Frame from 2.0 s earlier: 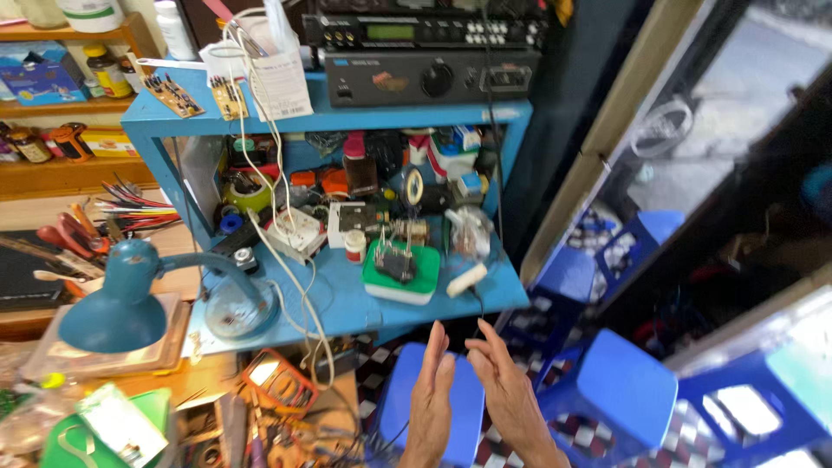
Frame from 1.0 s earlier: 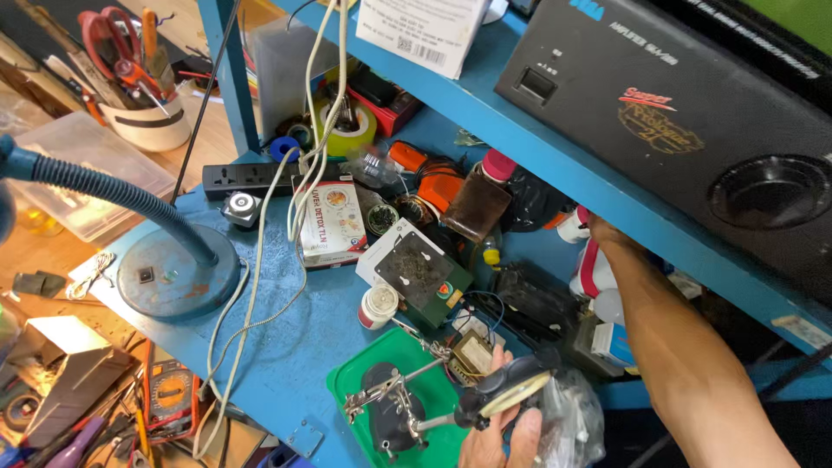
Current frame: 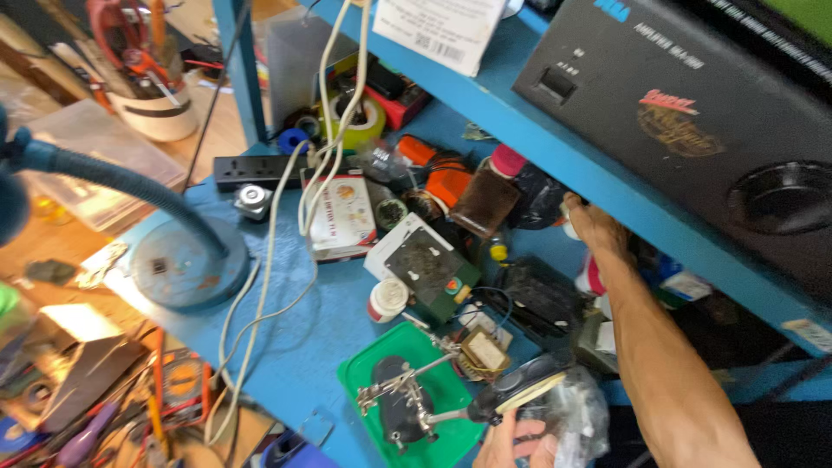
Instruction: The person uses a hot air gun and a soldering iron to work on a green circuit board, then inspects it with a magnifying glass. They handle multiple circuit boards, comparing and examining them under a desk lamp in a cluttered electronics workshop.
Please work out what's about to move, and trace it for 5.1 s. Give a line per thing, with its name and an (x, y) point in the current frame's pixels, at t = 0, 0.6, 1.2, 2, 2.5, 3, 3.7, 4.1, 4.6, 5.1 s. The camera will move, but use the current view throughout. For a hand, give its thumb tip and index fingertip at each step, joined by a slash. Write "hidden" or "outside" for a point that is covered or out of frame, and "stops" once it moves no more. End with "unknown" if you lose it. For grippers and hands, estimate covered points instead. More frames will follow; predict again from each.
left hand: (551, 428)/(506, 381) (546, 463)/(545, 434) outside unknown
right hand: (576, 195)/(587, 205) (660, 175)/(645, 189) outside outside outside outside outside outside outside outside

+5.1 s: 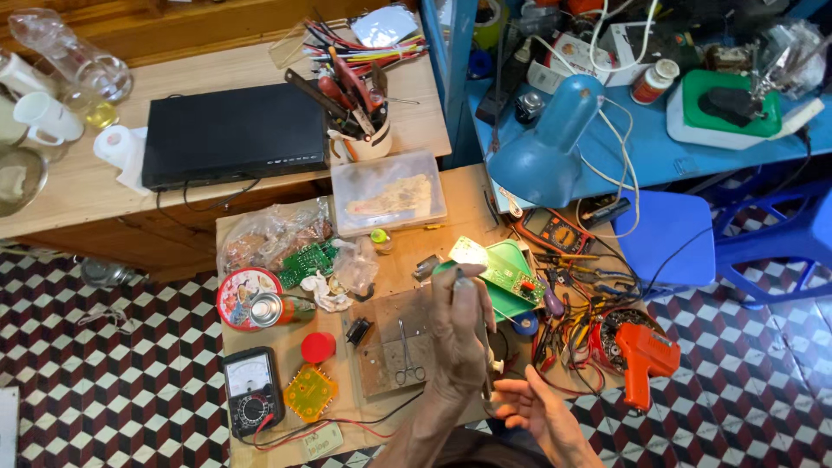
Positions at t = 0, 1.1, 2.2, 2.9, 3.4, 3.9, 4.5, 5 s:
beige desoldering pump: (482, 341) (678, 417) (643, 291) (666, 253) (348, 298) (363, 243) (373, 247) (365, 275)
long green circuit board: (497, 270) (497, 270) (487, 283) (499, 277) (475, 287) stops
orange soldering gun: (645, 359) (645, 359) (645, 359) (645, 359) (645, 359) (644, 368) (703, 323) (540, 281)
left hand: (463, 285)/(481, 271) (464, 316)/(463, 313) (495, 306)/(475, 272) (512, 293)/(484, 254) (438, 277)/(434, 266) (427, 283)/(407, 259) (407, 260)/(386, 249) (380, 280)/(379, 271)
right hand: (532, 368)/(495, 385) (640, 407)/(646, 384) (605, 292)/(616, 270) (604, 262)/(617, 239) (518, 335)/(531, 293) (631, 374)/(621, 387) (648, 330)/(647, 328) (534, 312)/(525, 301)

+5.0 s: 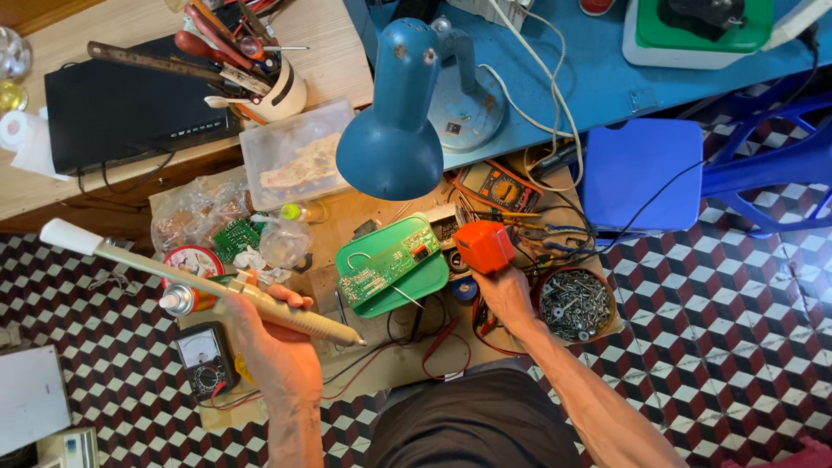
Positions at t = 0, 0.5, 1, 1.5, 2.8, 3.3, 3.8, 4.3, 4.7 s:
beige desoldering pump: (218, 290) (250, 280) (229, 265) (249, 266) (267, 270) (270, 275) (275, 280) stops
left hand: (225, 303)/(253, 273) (270, 275)/(279, 253) (260, 243)/(265, 234) (268, 238)/(277, 240) (289, 239)/(298, 243) (292, 242)/(299, 247) (286, 249)/(298, 256) stops
right hand: (483, 276)/(473, 265) (488, 281)/(475, 267) (495, 292)/(481, 267) (478, 287)/(477, 274) (487, 289)/(487, 279) (485, 287)/(486, 280) (483, 287)/(484, 280) (481, 287)/(481, 284) (474, 285)/(477, 280)

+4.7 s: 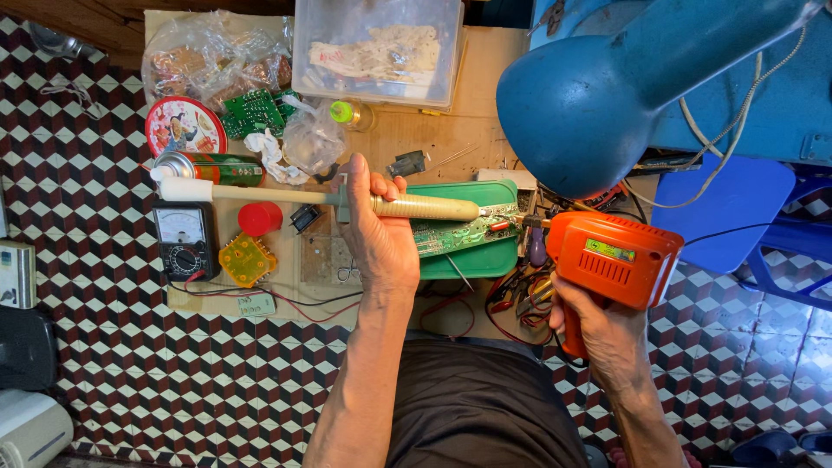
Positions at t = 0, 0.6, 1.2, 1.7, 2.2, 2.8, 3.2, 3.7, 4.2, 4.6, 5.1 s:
beige desoldering pump: (322, 199) (322, 200) (323, 200) (324, 200) (324, 200) (351, 178) (360, 170) (309, 170) (303, 173) (272, 186) (271, 115)
orange soldering gun: (611, 260) (607, 259) (605, 258) (604, 258) (605, 255) (605, 253) (604, 252) (686, 293) (680, 299) (660, 326) (620, 333)
left hand: (352, 166)/(356, 178) (355, 166)/(358, 178) (355, 168)/(358, 180) (358, 168)/(361, 183) (360, 169)/(362, 181) (400, 149)/(394, 152) (420, 143)/(410, 156) (366, 137)/(366, 147) (362, 140)/(360, 149) (298, 148)/(302, 144) (320, 131)/(279, 77)
right hand: (559, 281)/(559, 273) (559, 283)/(559, 272) (557, 282)/(558, 270) (556, 281)/(558, 268) (557, 281)/(557, 269) (557, 278)/(558, 268) (556, 277)/(557, 267) (628, 292)/(614, 281) (630, 301)/(612, 292) (633, 316)/(609, 317) (602, 311)/(571, 316)

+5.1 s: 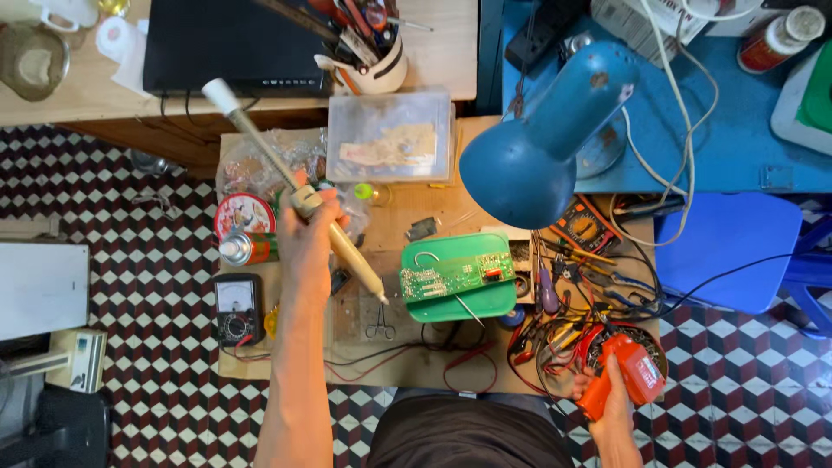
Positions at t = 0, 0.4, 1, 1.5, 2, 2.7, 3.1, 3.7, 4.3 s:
beige desoldering pump: (302, 198) (408, 135) (405, 120) (396, 126) stops
long green circuit board: (456, 276) (456, 276) (456, 276) (460, 267) (455, 241) (454, 237) (455, 236) (453, 235) (419, 265)
orange soldering gun: (632, 374) (619, 384) (610, 363) stops
left hand: (334, 206)/(307, 177) (417, 149)/(397, 117) (410, 138)/(391, 105) (463, 288)/(460, 240) (462, 261)/(464, 216) (458, 254)/(465, 212) (457, 249)/(464, 207) (460, 248)/(466, 209) (431, 265)/(445, 250)
right hand: (614, 358)/(587, 369) (595, 340)/(585, 349) (559, 355)/(568, 350) (520, 260)/(521, 246) (501, 232)/(491, 227) (504, 234)/(494, 226) (508, 229)/(498, 225) (515, 219)/(504, 218) (478, 279)/(465, 270)

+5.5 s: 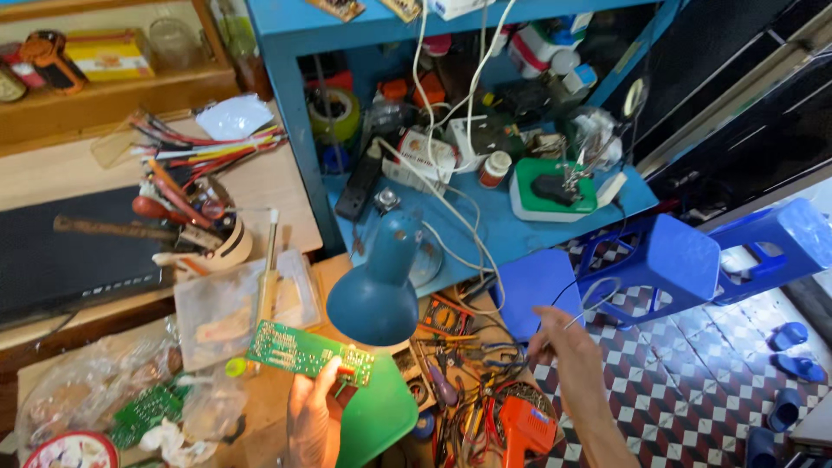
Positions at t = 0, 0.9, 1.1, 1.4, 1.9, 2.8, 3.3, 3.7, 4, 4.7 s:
long green circuit board: (311, 354) (330, 330) (332, 335) (341, 345) (339, 345) (336, 349) (334, 349) (332, 347) (331, 344) (328, 336)
magnifying glass on clamp stand: (595, 151) (600, 199) (572, 331) (440, 358) (366, 367) (357, 371) (354, 369) (354, 369) (358, 367) (382, 344)
bent silver solder wire: (593, 298) (515, 387) (497, 407) (472, 436) (431, 406) stops
left hand: (332, 368)/(332, 358) (356, 337)/(350, 328) (357, 346)/(350, 330) (362, 354)/(357, 341) (361, 358)/(359, 345) (358, 357)/(357, 346) (356, 357)/(355, 348) (357, 356)/(355, 346) (357, 356)/(354, 346) (361, 354)/(356, 340)
right hand: (549, 318)/(533, 313) (631, 175)/(615, 187) (625, 285)/(608, 291) (486, 391)/(478, 380) (421, 403)/(416, 372) (416, 408)/(409, 368) (416, 406)/(408, 367) (417, 406)/(408, 368) (418, 404)/(407, 367) (419, 397)/(412, 361)

